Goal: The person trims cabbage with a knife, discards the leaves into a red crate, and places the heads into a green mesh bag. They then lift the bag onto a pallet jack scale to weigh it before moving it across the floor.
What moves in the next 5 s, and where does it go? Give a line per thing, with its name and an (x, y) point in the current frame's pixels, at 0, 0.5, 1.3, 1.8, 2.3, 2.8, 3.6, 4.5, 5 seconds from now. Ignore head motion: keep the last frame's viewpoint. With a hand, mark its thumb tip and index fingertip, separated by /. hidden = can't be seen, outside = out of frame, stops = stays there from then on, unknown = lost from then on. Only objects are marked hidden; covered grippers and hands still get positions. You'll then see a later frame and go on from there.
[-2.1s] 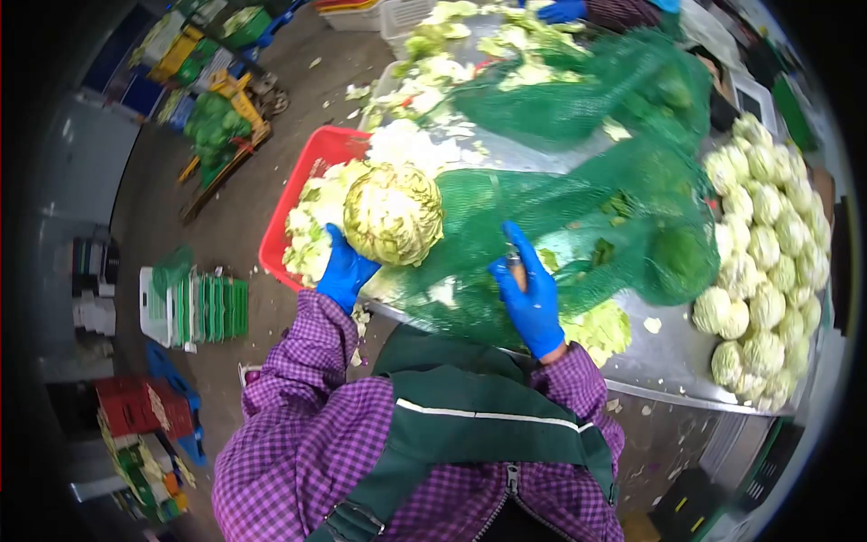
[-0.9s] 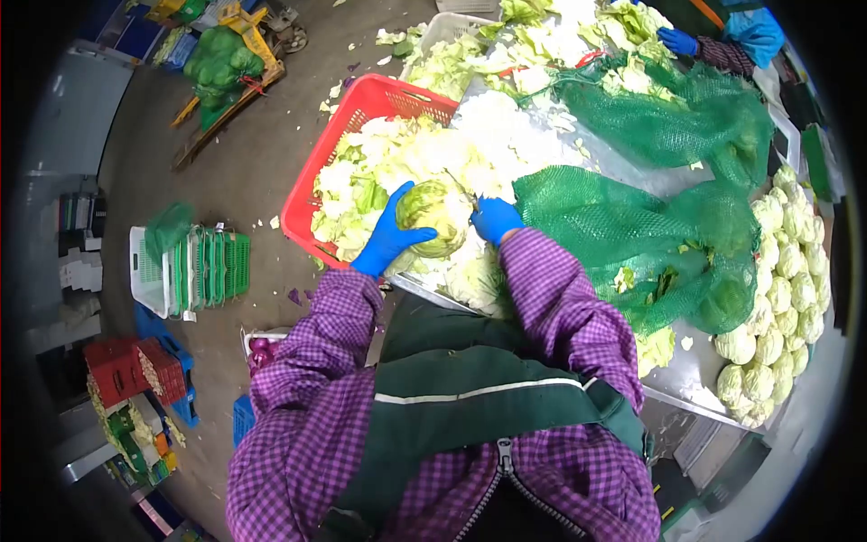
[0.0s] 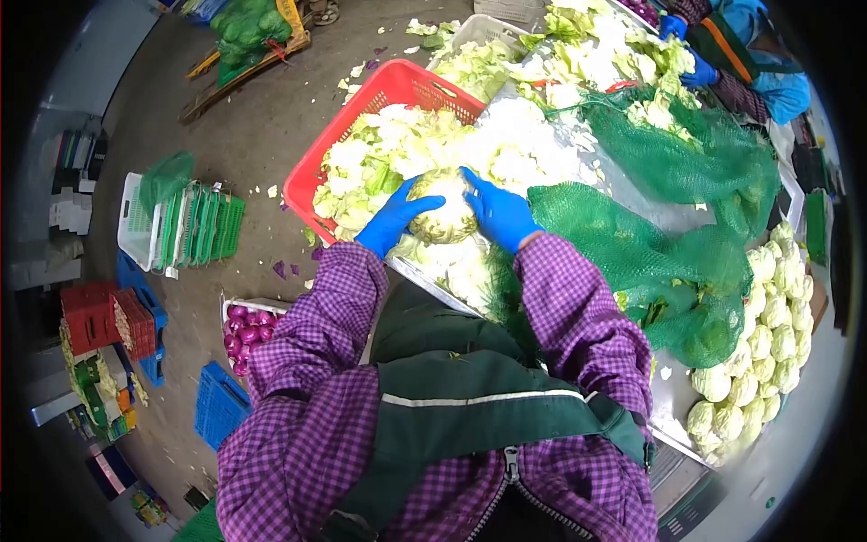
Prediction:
pale cabbage head: (443, 206) (433, 198) (434, 201) (425, 212) (429, 198) (425, 207) (439, 203) (457, 181) (466, 174)
curved knife with wooden handle: (469, 184) (475, 207) (459, 178) (497, 190) (449, 194) (473, 182) (479, 161) (508, 206) (484, 178)
left hand: (444, 212)/(434, 183) (430, 198)/(412, 182) (432, 208)/(420, 179) (421, 222)/(395, 185) (435, 208)/(425, 170) (424, 215)/(392, 180) (437, 240)/(431, 172) (471, 213)/(439, 148) (484, 197)/(451, 135)
right hand: (471, 191)/(472, 177) (471, 213)/(478, 181) (462, 187)/(467, 161) (498, 206)/(499, 204) (458, 207)/(458, 173) (477, 204)/(480, 195) (482, 180)/(485, 180) (501, 218)/(514, 203) (500, 208)/(505, 198)

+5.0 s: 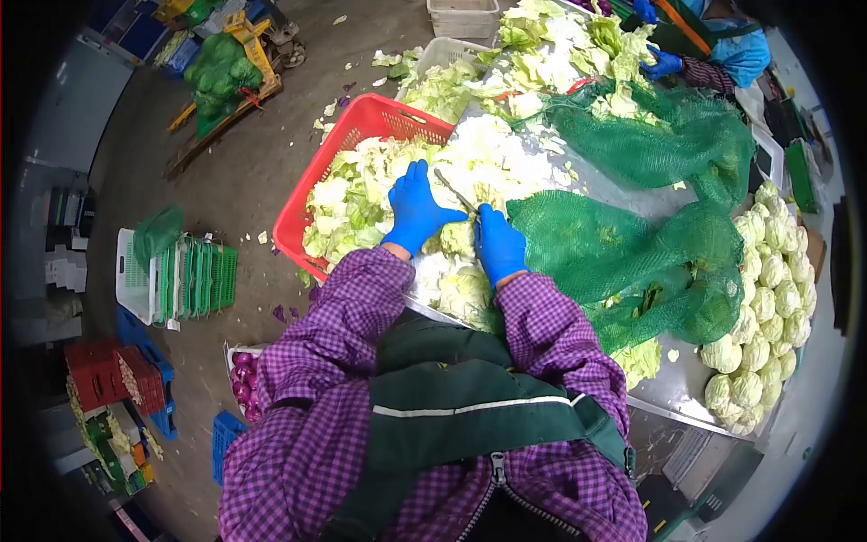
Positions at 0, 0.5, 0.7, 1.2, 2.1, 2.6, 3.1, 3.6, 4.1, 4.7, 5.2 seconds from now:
pale cabbage head: (442, 196) (458, 184) (449, 198) (420, 212) (410, 213) (418, 205) (405, 225) (411, 199) (412, 201) (437, 196) (439, 188)
curved knife with wooden handle: (459, 198) (480, 213) (488, 176) (458, 214) (465, 187) (444, 183) (472, 186) (422, 196) (461, 154) (459, 195) (463, 190)
left hand: (462, 216)/(422, 161) (470, 210)/(439, 159) (454, 229)/(426, 174) (436, 233)/(385, 196) (424, 226)/(377, 200) (432, 235)/(396, 190) (423, 243)/(372, 219) (427, 221)/(392, 176) (426, 217)/(382, 189) (437, 224)/(435, 170) (458, 208)/(414, 167)
right hand: (479, 224)/(482, 213) (482, 212)/(486, 209) (486, 203)/(487, 201) (455, 220)/(461, 188) (462, 205)/(474, 186) (445, 189)/(453, 172) (469, 209)/(472, 200) (433, 211)/(438, 177) (460, 169)/(460, 174) (460, 205)/(468, 172) (468, 201)/(477, 173)

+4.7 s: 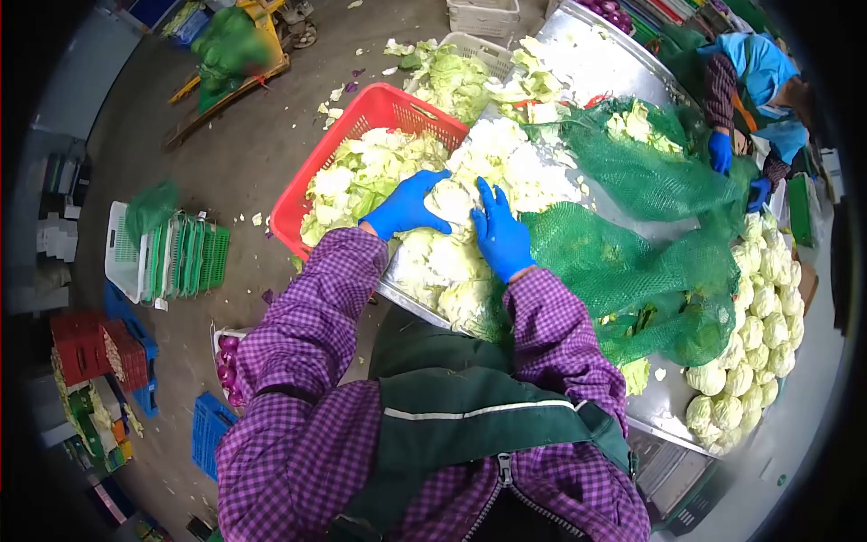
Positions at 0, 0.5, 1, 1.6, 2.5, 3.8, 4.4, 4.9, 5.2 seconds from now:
pale cabbage head: (451, 201) (452, 192) (473, 196) (466, 196) (478, 199) (436, 214) (374, 198) (438, 208) (454, 216)
curved knife with wooden handle: (474, 202) (479, 197) (512, 165) (487, 195) (510, 191) (525, 175) (411, 134) (475, 189) (477, 219)
left hand: (448, 229)/(450, 173) (470, 215)/(429, 167) (469, 226)/(458, 161) (484, 220)/(446, 170) (487, 227)/(463, 171) (437, 241)/(420, 189) (373, 233)/(354, 164) (449, 232)/(422, 174) (470, 240)/(438, 184)
right hand: (474, 213)/(485, 180) (483, 210)/(494, 182) (512, 185)/(519, 176) (487, 205)/(494, 175) (494, 203)/(511, 180) (505, 196)/(520, 188) (403, 178)/(405, 161) (464, 221)/(463, 219) (487, 244)/(490, 232)

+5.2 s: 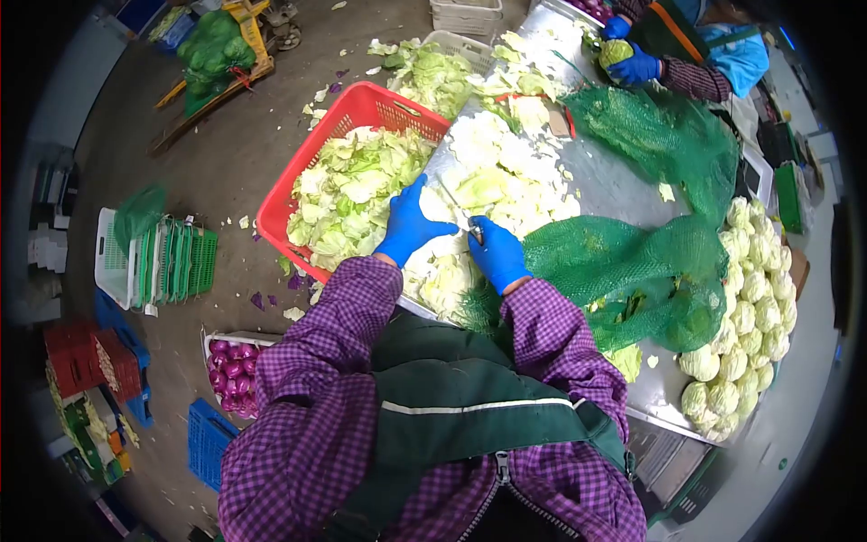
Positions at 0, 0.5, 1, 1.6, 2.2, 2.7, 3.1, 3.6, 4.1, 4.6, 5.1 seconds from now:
pale cabbage head: (438, 207) (442, 212) (443, 207) (431, 199) (431, 200) (451, 188) (439, 209) (448, 192) (450, 199) (451, 210) (467, 226)
curved knife with wooden handle: (461, 210) (472, 215) (467, 219) (477, 173) (462, 185) (541, 160) (550, 191) (522, 187) (483, 192) (524, 222) (581, 208)
left hand: (453, 230)/(421, 177) (453, 236)/(421, 182) (451, 236)/(422, 179) (438, 251)/(424, 164) (442, 237)/(415, 167) (449, 230)/(436, 183) (439, 246)/(426, 164) (445, 224)/(431, 165) (464, 241)/(437, 167) (455, 258)/(441, 182) (416, 218)/(473, 201)
right hand: (471, 234)/(474, 222) (474, 227)/(477, 219) (470, 226)/(473, 222) (470, 190)/(463, 210) (464, 209)/(473, 176) (497, 192)/(494, 181) (518, 203)/(507, 195) (493, 226)/(495, 203) (459, 233)/(496, 180) (494, 238)/(521, 187) (550, 237)/(570, 207)

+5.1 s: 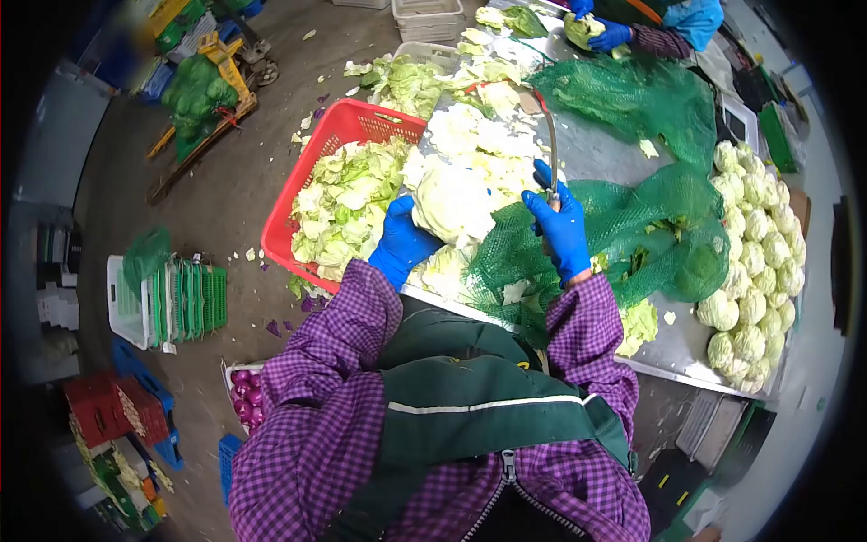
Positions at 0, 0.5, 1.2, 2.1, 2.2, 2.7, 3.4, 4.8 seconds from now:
pale cabbage head: (452, 202) (588, 249) (683, 350) stops
curved knife with wooden handle: (554, 163) (643, 256) (683, 270) (724, 206) (734, 213) (603, 336) (488, 221) (467, 156)
large green cabbage head: hidden hidden (680, 205) (685, 206) (663, 222) (467, 226) (437, 213) (422, 198)
green mesh bag: (616, 237) (616, 237) (670, 240) (635, 207) stops
left hand: (401, 197)/(451, 175) (586, 233)/(595, 241) (650, 214)/(646, 204) (675, 180)/(681, 198) (657, 192)/(667, 208) (430, 219)/(458, 208) (434, 210)/(398, 181) (405, 197)/(393, 165)
right hand: (530, 195)/(545, 165) (607, 287)/(640, 252) (670, 276)/(670, 265) (716, 211)/(711, 203) (729, 212)/(720, 202) (599, 344)/(600, 329) (490, 241)/(494, 226) (468, 165)/(454, 163)

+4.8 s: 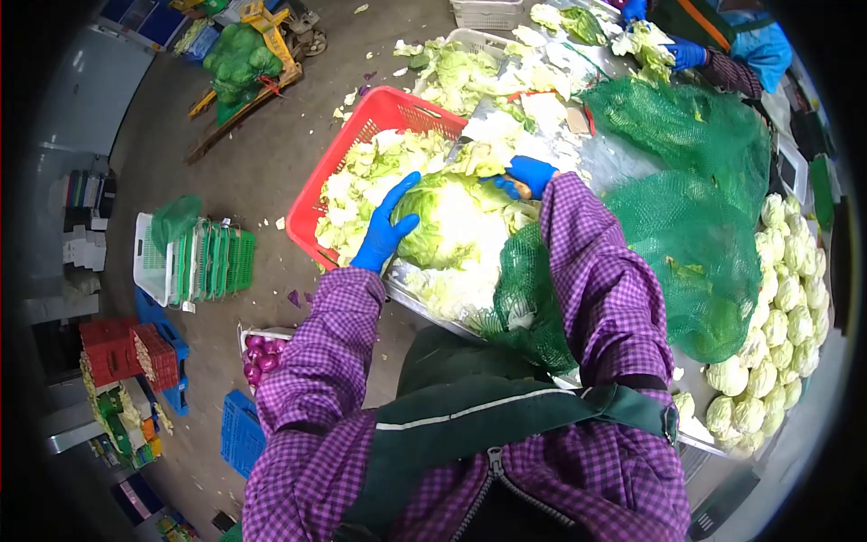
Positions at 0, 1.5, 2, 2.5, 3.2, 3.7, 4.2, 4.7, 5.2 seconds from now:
curved knife with wooden handle: (499, 176) (512, 236) (542, 189) (499, 165) (468, 189) (515, 222) (493, 160) (532, 198) (502, 152)
large green cabbage head: (440, 221) (463, 229) (461, 229) (469, 236) (445, 220) (451, 238) (464, 224) (456, 211) (465, 207)
left hand: (422, 219)/(414, 181) (440, 226)/(434, 208) (439, 227)/(429, 207) (456, 236)/(439, 199) (447, 230)/(404, 199) (446, 251)/(401, 221) (460, 239)/(442, 180) (463, 239)/(411, 188) (471, 243)/(432, 178)
right hand: (497, 187)/(484, 181) (508, 247)/(519, 210) (538, 205)/(557, 182) (501, 179)/(505, 165) (476, 201)/(476, 172) (506, 233)/(514, 208) (495, 179)/(499, 158) (523, 211)/(534, 180) (497, 157)/(504, 149)

